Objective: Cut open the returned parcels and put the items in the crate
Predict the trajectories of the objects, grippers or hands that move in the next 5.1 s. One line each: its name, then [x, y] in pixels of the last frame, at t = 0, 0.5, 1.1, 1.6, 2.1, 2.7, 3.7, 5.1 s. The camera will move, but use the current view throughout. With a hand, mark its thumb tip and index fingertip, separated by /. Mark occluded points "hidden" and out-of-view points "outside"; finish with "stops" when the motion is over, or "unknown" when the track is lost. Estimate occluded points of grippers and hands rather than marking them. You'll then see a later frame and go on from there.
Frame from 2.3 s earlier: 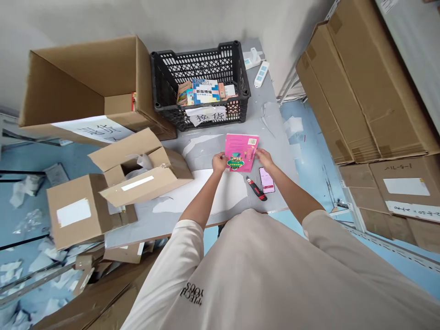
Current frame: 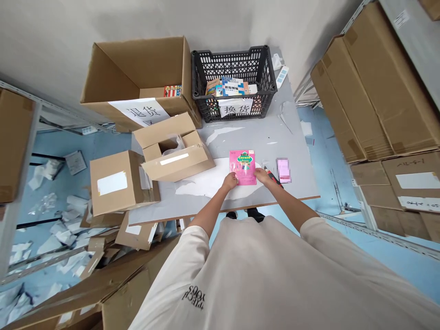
pink children's book: [243, 168] [245, 164] [245, 166] [244, 167] [248, 153] [237, 116] [175, 87] [178, 91]
open cardboard box with narrow label: [173, 149] [173, 149] [173, 149] [173, 149] [173, 149] [173, 149] [173, 149] [184, 151]
left hand: [239, 179]/[238, 173] [242, 175]/[242, 170] [236, 172]/[236, 170] [239, 180]/[235, 176] [239, 168]/[234, 162] [223, 140]/[217, 126] [146, 114]/[139, 105] [161, 165]/[155, 159]
right hand: [253, 173]/[251, 171] [253, 166]/[253, 165] [252, 171]/[251, 169] [253, 176]/[253, 172] [257, 167]/[258, 162] [248, 139]/[252, 134] [172, 105]/[175, 98] [202, 150]/[204, 149]

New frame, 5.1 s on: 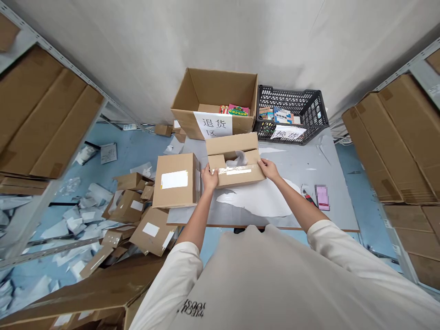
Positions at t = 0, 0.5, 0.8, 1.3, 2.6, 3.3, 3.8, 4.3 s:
open cardboard box with narrow label: [234, 160] [240, 162] [248, 170] [229, 190] [148, 235] [128, 230] stops
taped cardboard parcel with white label: [177, 182] [177, 182] [177, 182] [177, 182] [177, 182] [181, 186] [183, 182] [190, 188]
left hand: [217, 170]/[211, 163] [225, 175]/[217, 167] [235, 187]/[227, 179] [215, 228]/[207, 220] [113, 292]/[99, 285] [167, 224]/[162, 214] [186, 208]/[182, 202] [186, 213]/[180, 204]
right hand: [257, 162]/[256, 162] [269, 170]/[267, 162] [282, 180]/[279, 170] [264, 198]/[259, 189] [138, 246]/[134, 236] [187, 191]/[184, 188] [196, 168]/[192, 157] [208, 175]/[208, 170]

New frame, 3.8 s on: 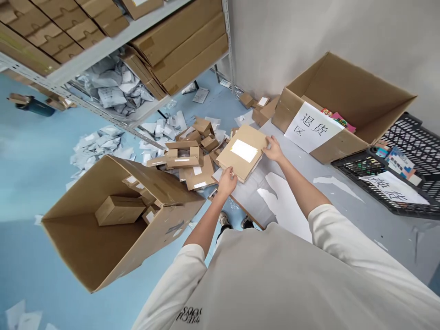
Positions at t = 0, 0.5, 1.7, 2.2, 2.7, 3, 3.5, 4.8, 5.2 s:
taped cardboard parcel with white label: [243, 153] [245, 162] [315, 219] [313, 218] [332, 206] [321, 214] [321, 214] [314, 218] [314, 218]
left hand: [235, 175]/[234, 168] [232, 179]/[232, 169] [287, 213]/[296, 198] [311, 197]/[307, 180] [314, 193]/[311, 181] [300, 202]/[300, 191] [305, 197]/[304, 180] [293, 203]/[293, 186] [309, 196]/[305, 178]
right hand: [261, 149]/[264, 138] [267, 163]/[270, 159] [340, 247]/[339, 245] [352, 228]/[357, 220] [366, 235]/[368, 231] [348, 241]/[348, 238] [352, 232]/[362, 225] [338, 245]/[344, 236] [351, 230]/[357, 224]

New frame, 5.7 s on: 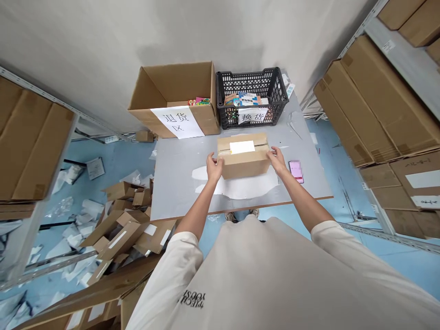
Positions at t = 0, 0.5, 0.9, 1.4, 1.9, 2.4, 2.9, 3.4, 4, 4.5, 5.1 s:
taped cardboard parcel with white label: [243, 156] [244, 161] [241, 158] [220, 160] [218, 160] [246, 157] [230, 158] [213, 164] [234, 165] [243, 164] [243, 163]
left hand: [220, 158]/[214, 153] [222, 169]/[220, 162] [224, 173]/[227, 168] [225, 164]/[224, 156] [205, 168]/[205, 161] [233, 166]/[235, 159] [237, 163]/[232, 156] [191, 172]/[189, 163] [215, 178]/[212, 171] [233, 178]/[232, 170] [236, 179]/[236, 172]
right hand: [266, 151]/[269, 147] [265, 160]/[265, 160] [266, 157]/[262, 158] [235, 161]/[230, 151] [232, 165]/[236, 150] [260, 162]/[262, 153] [251, 157]/[245, 151] [236, 171]/[240, 163] [257, 173]/[259, 163] [279, 174]/[279, 173] [282, 180]/[284, 178]

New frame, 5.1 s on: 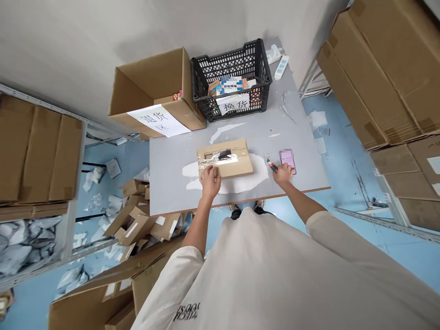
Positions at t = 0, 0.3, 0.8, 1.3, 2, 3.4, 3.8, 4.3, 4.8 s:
red and black utility knife: [273, 167] [275, 158] [216, 160] [207, 162] [214, 159] [241, 155] [268, 152] [261, 152] [257, 151]
left hand: [218, 176]/[218, 169] [216, 177]/[218, 170] [215, 179]/[216, 168] [216, 180]/[217, 169] [215, 180]/[215, 169] [215, 179]/[213, 168] [219, 175]/[218, 165] [241, 173]/[240, 158] [239, 175]/[239, 160]
right hand: [274, 172]/[277, 169] [274, 163]/[276, 161] [223, 157]/[224, 157] [212, 161]/[213, 160] [219, 159]/[223, 159] [241, 157]/[246, 152] [270, 151]/[277, 154] [261, 155]/[263, 154] [259, 151]/[257, 151]

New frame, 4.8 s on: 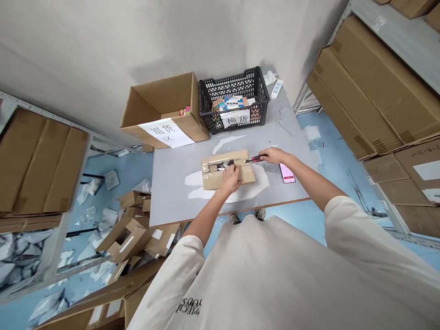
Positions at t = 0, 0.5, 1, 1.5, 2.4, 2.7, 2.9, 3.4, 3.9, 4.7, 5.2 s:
red and black utility knife: [258, 159] [259, 161] [265, 168] [267, 168] [261, 163] [259, 161] [259, 161] [260, 161] [262, 162] [259, 160] [268, 152]
left hand: [242, 182]/[241, 168] [242, 182]/[242, 168] [242, 183]/[243, 169] [242, 181]/[243, 166] [235, 157]/[237, 150] stops
right hand: [260, 160]/[258, 159] [261, 164]/[262, 165] [261, 169]/[261, 170] [264, 169]/[266, 170] [262, 166]/[259, 161] [260, 165]/[258, 159] [261, 164]/[259, 159] [261, 164]/[259, 159] [264, 165]/[260, 160] [260, 163]/[258, 158] [267, 156]/[266, 149]

